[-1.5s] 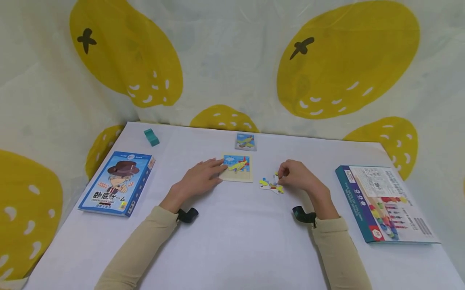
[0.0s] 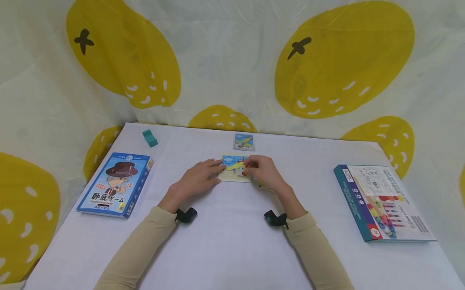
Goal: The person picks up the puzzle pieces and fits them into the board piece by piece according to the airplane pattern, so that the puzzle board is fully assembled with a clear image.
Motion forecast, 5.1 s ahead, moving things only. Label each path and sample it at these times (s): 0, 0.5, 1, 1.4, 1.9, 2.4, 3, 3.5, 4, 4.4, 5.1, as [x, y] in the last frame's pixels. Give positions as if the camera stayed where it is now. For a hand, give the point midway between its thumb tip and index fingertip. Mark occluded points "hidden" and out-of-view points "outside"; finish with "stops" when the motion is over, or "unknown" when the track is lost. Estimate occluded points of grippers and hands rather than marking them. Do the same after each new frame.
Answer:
puzzle piece with red patch: [241, 171] [231, 173] [227, 174] stops
puzzle piece with yellow tab and dark patch: [276, 188] [276, 188] [276, 188] [276, 188] [276, 188] [276, 188] [276, 188] [274, 188] [274, 187] [273, 186] [266, 178]
right hand: [248, 169] [237, 172] [232, 173] [233, 174] [235, 172] [253, 170] [270, 176] [278, 189] [280, 189] [278, 188] [272, 178]

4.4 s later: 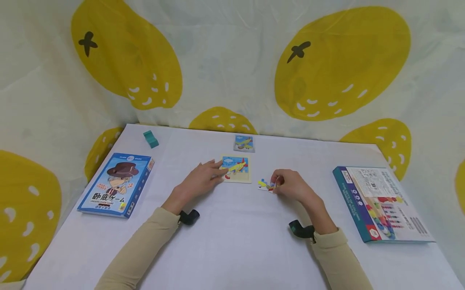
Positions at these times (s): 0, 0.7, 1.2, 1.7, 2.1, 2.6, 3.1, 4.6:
puzzle piece with yellow tab and dark patch: [272, 186] [266, 178] [248, 174] [239, 173] [231, 173] [233, 173] stops
right hand: [278, 189] [271, 179] [258, 173] [248, 175] [241, 175] [243, 177] [249, 175] [266, 181]

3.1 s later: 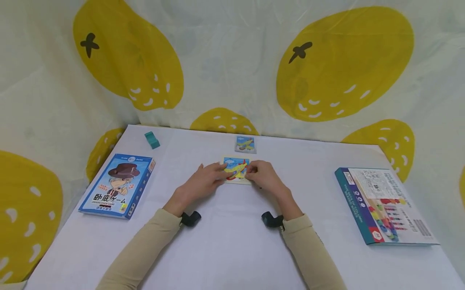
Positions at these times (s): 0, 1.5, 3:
blue puzzle piece with yellow stripe: hidden [260, 181] [242, 174]
right hand: [250, 176] [267, 182] [249, 175]

